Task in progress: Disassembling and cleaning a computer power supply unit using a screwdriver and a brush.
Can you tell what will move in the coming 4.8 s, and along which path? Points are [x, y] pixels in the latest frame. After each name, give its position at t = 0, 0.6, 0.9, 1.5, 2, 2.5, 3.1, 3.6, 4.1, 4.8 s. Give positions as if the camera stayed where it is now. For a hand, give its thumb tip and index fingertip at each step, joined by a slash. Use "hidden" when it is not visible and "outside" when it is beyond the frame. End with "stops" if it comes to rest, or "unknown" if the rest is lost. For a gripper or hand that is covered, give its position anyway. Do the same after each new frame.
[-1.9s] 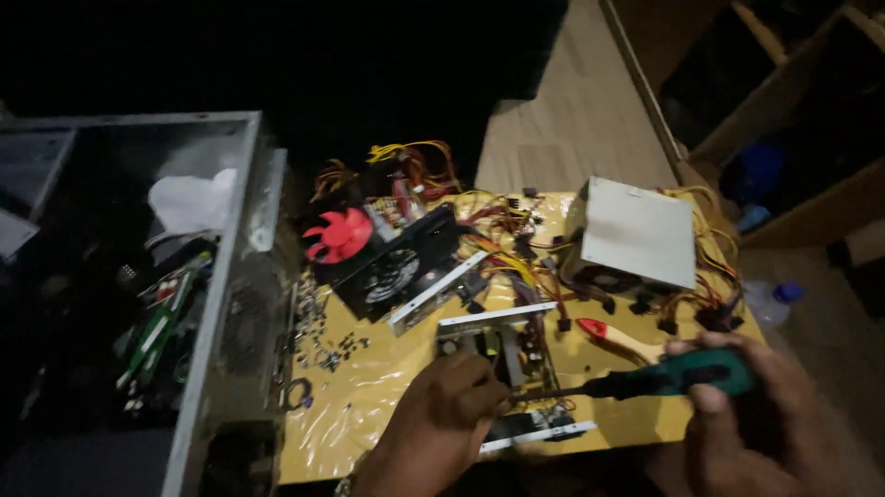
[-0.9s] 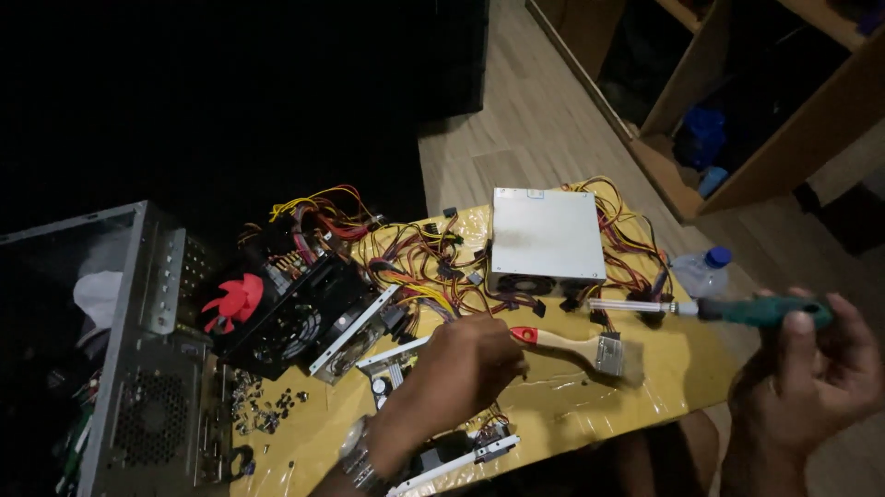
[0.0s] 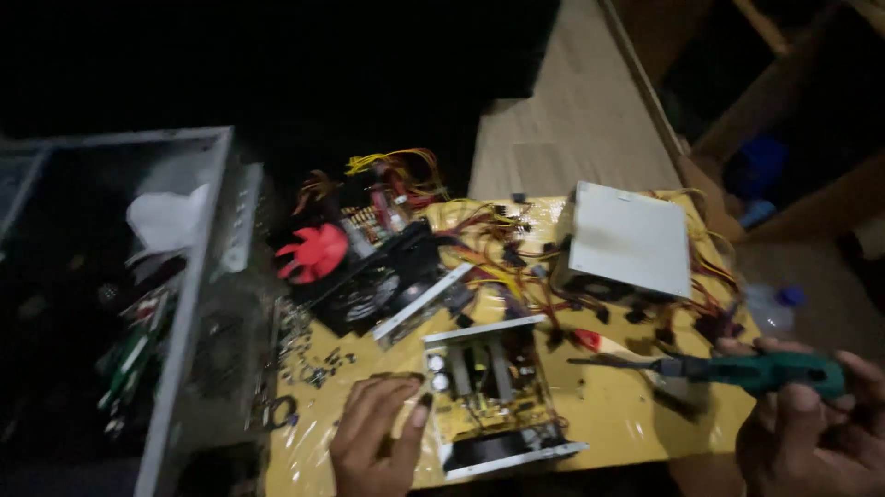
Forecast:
green-handled screwdriver: [705, 370] [444, 342] [429, 330] [458, 337] [411, 333] [400, 338] [428, 336] [440, 339] [417, 346] [412, 341]
open power supply unit with yellow circuit board: [495, 393] [477, 390] [478, 386] [488, 389] [493, 385] [478, 387] [487, 392] stops
left hand: [423, 405]/[419, 388] [410, 422]/[411, 403] [417, 429]/[410, 418] [438, 431]/[410, 412] [429, 432]/[410, 414] [404, 410]/[390, 365] [439, 352]/[413, 274] [463, 346]/[426, 295] [422, 373]/[393, 310] [375, 424]/[373, 417]
right hand: [803, 372]/[833, 354] [472, 360]/[480, 315] [452, 340]/[460, 300] [496, 339]/[449, 332] [446, 338]/[435, 285] [433, 332]/[422, 281] [424, 371]/[402, 323] [440, 370]/[428, 318] [428, 357]/[424, 307] [425, 345]/[427, 305]

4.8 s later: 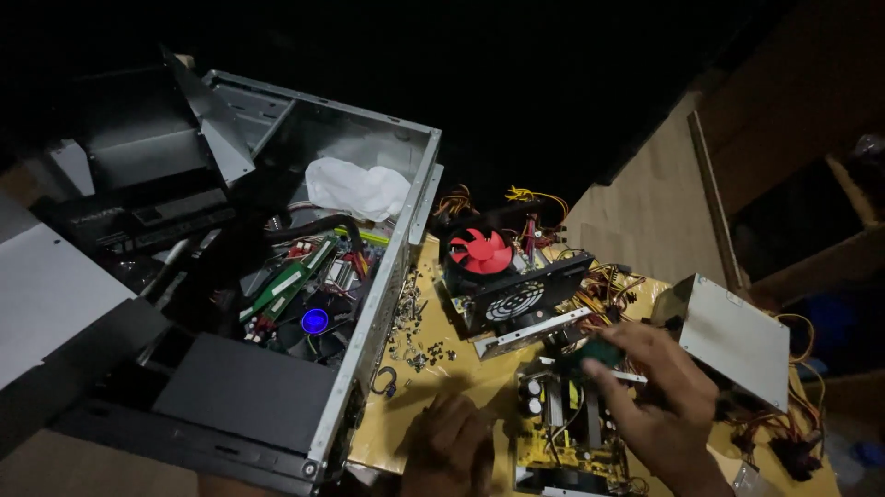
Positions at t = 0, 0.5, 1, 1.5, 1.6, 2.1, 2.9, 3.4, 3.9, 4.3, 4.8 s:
green-handled screwdriver: [578, 360] [576, 365] [697, 438] outside outside outside outside [729, 485] [710, 484] [747, 492] outside
open power supply unit with yellow circuit board: [570, 429] [570, 429] [570, 429] [570, 429] [570, 429] [570, 429] [570, 429] [570, 444] [582, 444] [597, 432] [594, 434]
left hand: [488, 426]/[491, 418] [486, 419]/[488, 421] [565, 440]/[555, 441] [660, 458]/[655, 471] [698, 467]/[679, 473] outside [722, 448]/[706, 447] outside/[582, 487] outside/[603, 477] outside/[626, 478] [676, 452]/[677, 443]
right hand: [587, 368]/[606, 334] [608, 369]/[625, 333] [771, 449]/[799, 419] outside outside outside outside outside outside/[774, 493] outside outside

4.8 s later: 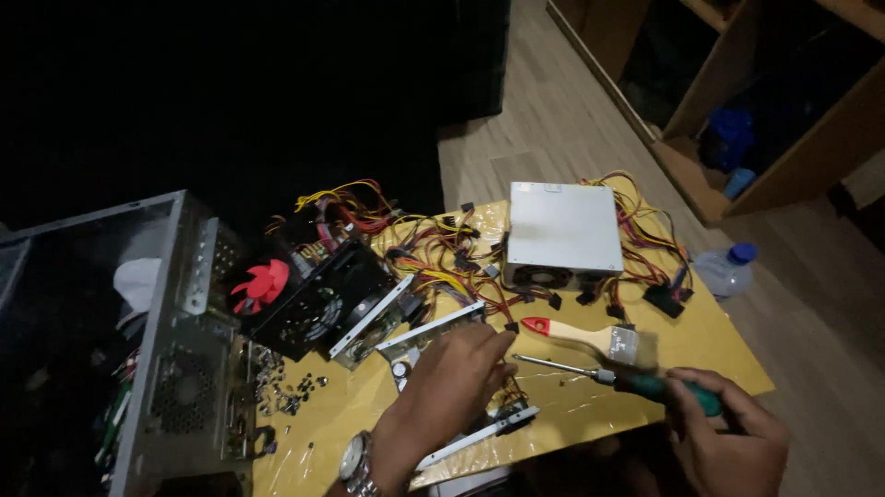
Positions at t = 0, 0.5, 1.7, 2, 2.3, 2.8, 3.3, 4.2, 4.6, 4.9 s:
green-handled screwdriver: [619, 380] [674, 392] [687, 423] [659, 419] [617, 405] [600, 395] [600, 385] [586, 381] [588, 378] [594, 365]
open power supply unit with yellow circuit board: [451, 387] [451, 387] [457, 398] stops
left hand: [507, 366]/[503, 357] [549, 352]/[541, 375] [487, 398]/[490, 360] [482, 383]/[488, 347] [480, 377]/[482, 336] [480, 381]/[481, 349] [504, 371]/[505, 364] [501, 357]/[498, 354] [499, 357]/[491, 358] [501, 358]/[489, 367]
right hand: [672, 383]/[667, 380] [726, 402]/[732, 398] [773, 454]/[750, 422] [743, 440]/[690, 409] [661, 465]/[696, 399] [646, 458]/[664, 397] [677, 392]/[635, 374] [636, 435]/[695, 384] [618, 419]/[672, 345] [658, 395]/[712, 328]

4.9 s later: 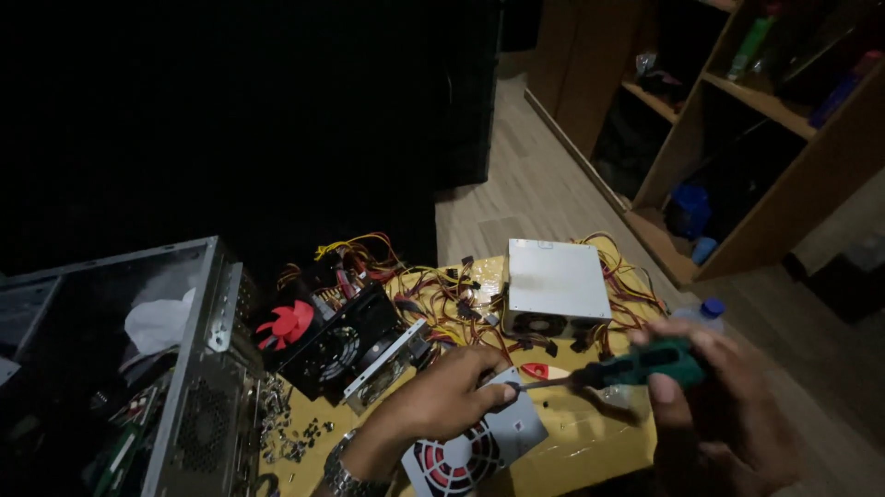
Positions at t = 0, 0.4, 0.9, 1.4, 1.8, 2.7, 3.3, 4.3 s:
green-handled screwdriver: [603, 374] [597, 383] [601, 375] [688, 378] [685, 362] [604, 364] [627, 381] [605, 371]
open power supply unit with yellow circuit board: [470, 433] [472, 433] [467, 429] [480, 417] [488, 408] [472, 434] stops
left hand: [513, 387]/[502, 396] [513, 385]/[501, 397] [507, 387]/[502, 379] [508, 378]/[514, 389] [481, 381]/[494, 365] [517, 386]/[511, 396] stops
right hand: [657, 396]/[694, 337] [647, 401]/[679, 346] [625, 381]/[642, 330] [669, 395]/[700, 345] [654, 386]/[698, 333] [642, 382]/[661, 322] [723, 343]/[654, 345] [644, 386]/[692, 344]

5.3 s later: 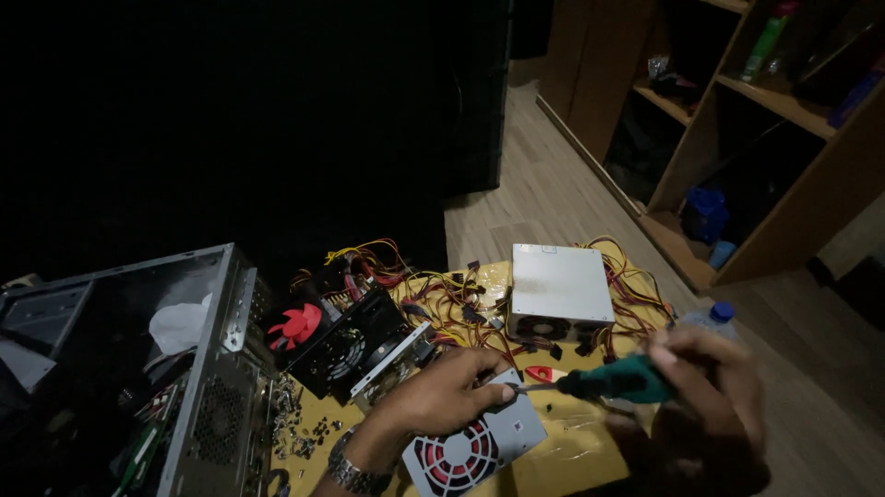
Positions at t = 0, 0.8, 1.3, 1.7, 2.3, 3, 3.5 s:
green-handled screwdriver: [586, 385] [602, 389] [648, 410] [664, 462] [656, 450] [634, 356] [631, 343]
left hand: [513, 389]/[504, 400] [520, 400]/[512, 406] [525, 411]/[520, 392] [526, 416]/[517, 418] [518, 404]/[515, 396] [512, 397]/[488, 403] [507, 388]/[503, 366]
right hand: [612, 406]/[637, 344] [636, 384]/[671, 335] [698, 427]/[677, 384] [545, 435]/[542, 421] [532, 428]/[526, 401] [531, 394]/[531, 394] [537, 386]/[514, 375]

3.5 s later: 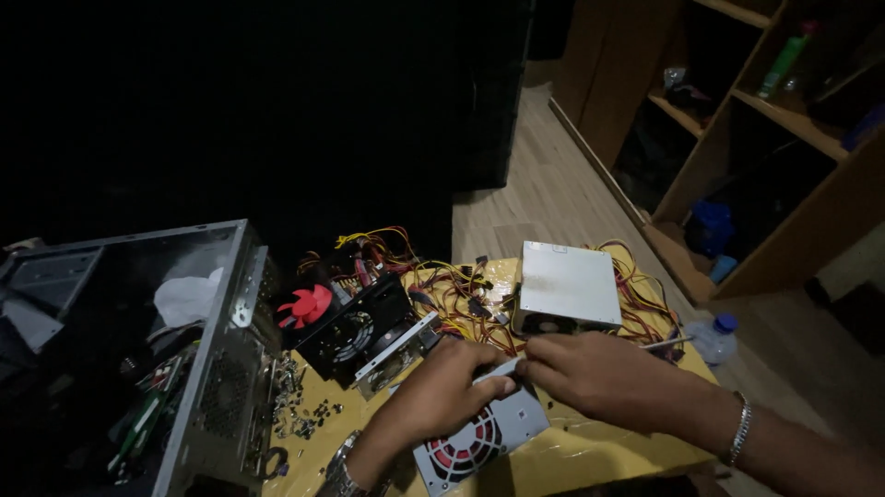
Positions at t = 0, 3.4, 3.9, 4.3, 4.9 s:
green-handled screwdriver: [643, 347] [509, 328] [507, 331] [500, 330] [498, 289]
open power supply unit with yellow circuit board: [473, 425] [484, 416] [484, 423] [477, 420] [466, 377]
left hand: [516, 383]/[511, 361] [524, 387]/[540, 341] [526, 392]/[538, 347] [518, 385]/[513, 354] [503, 347]/[508, 334]

